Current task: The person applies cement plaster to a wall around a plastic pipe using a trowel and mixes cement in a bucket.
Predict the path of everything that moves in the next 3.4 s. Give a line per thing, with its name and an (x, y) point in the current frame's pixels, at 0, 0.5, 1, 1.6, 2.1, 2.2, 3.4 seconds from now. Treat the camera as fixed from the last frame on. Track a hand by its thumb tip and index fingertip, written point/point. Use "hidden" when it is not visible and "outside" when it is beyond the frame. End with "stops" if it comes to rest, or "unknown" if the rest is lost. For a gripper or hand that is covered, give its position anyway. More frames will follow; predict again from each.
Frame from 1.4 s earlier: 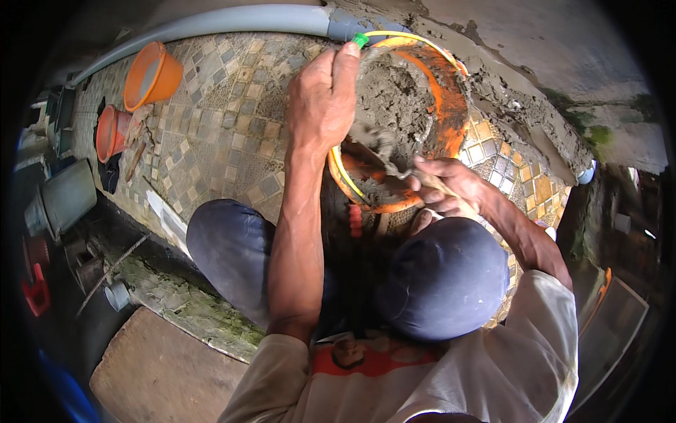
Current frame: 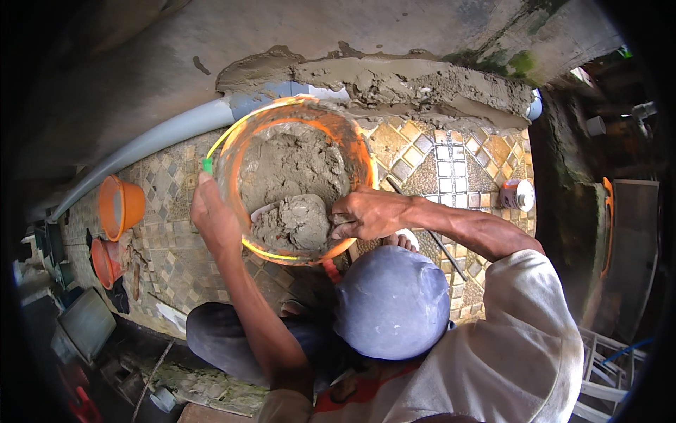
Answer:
orange cement bucket with yellow handle: (296, 182) (246, 220) (242, 227) (245, 229) (243, 222) (243, 222) (252, 201)
wooden-handled trowel: (308, 222) (350, 143) (331, 153) (342, 141) (319, 116) (319, 116) (333, 115)
left hand: (202, 174)/(218, 174) (176, 240)/(191, 233) (171, 251)/(189, 251) (171, 249)/(191, 252) (170, 246)/(188, 244) (171, 246)/(188, 243) (166, 219)/(185, 215)
right hand: (338, 234)/(350, 225) (398, 160)/(400, 150) (359, 148)/(365, 151) (376, 150)/(376, 141) (349, 123)/(352, 111) (352, 122)/(356, 111) (379, 132)/(379, 116)

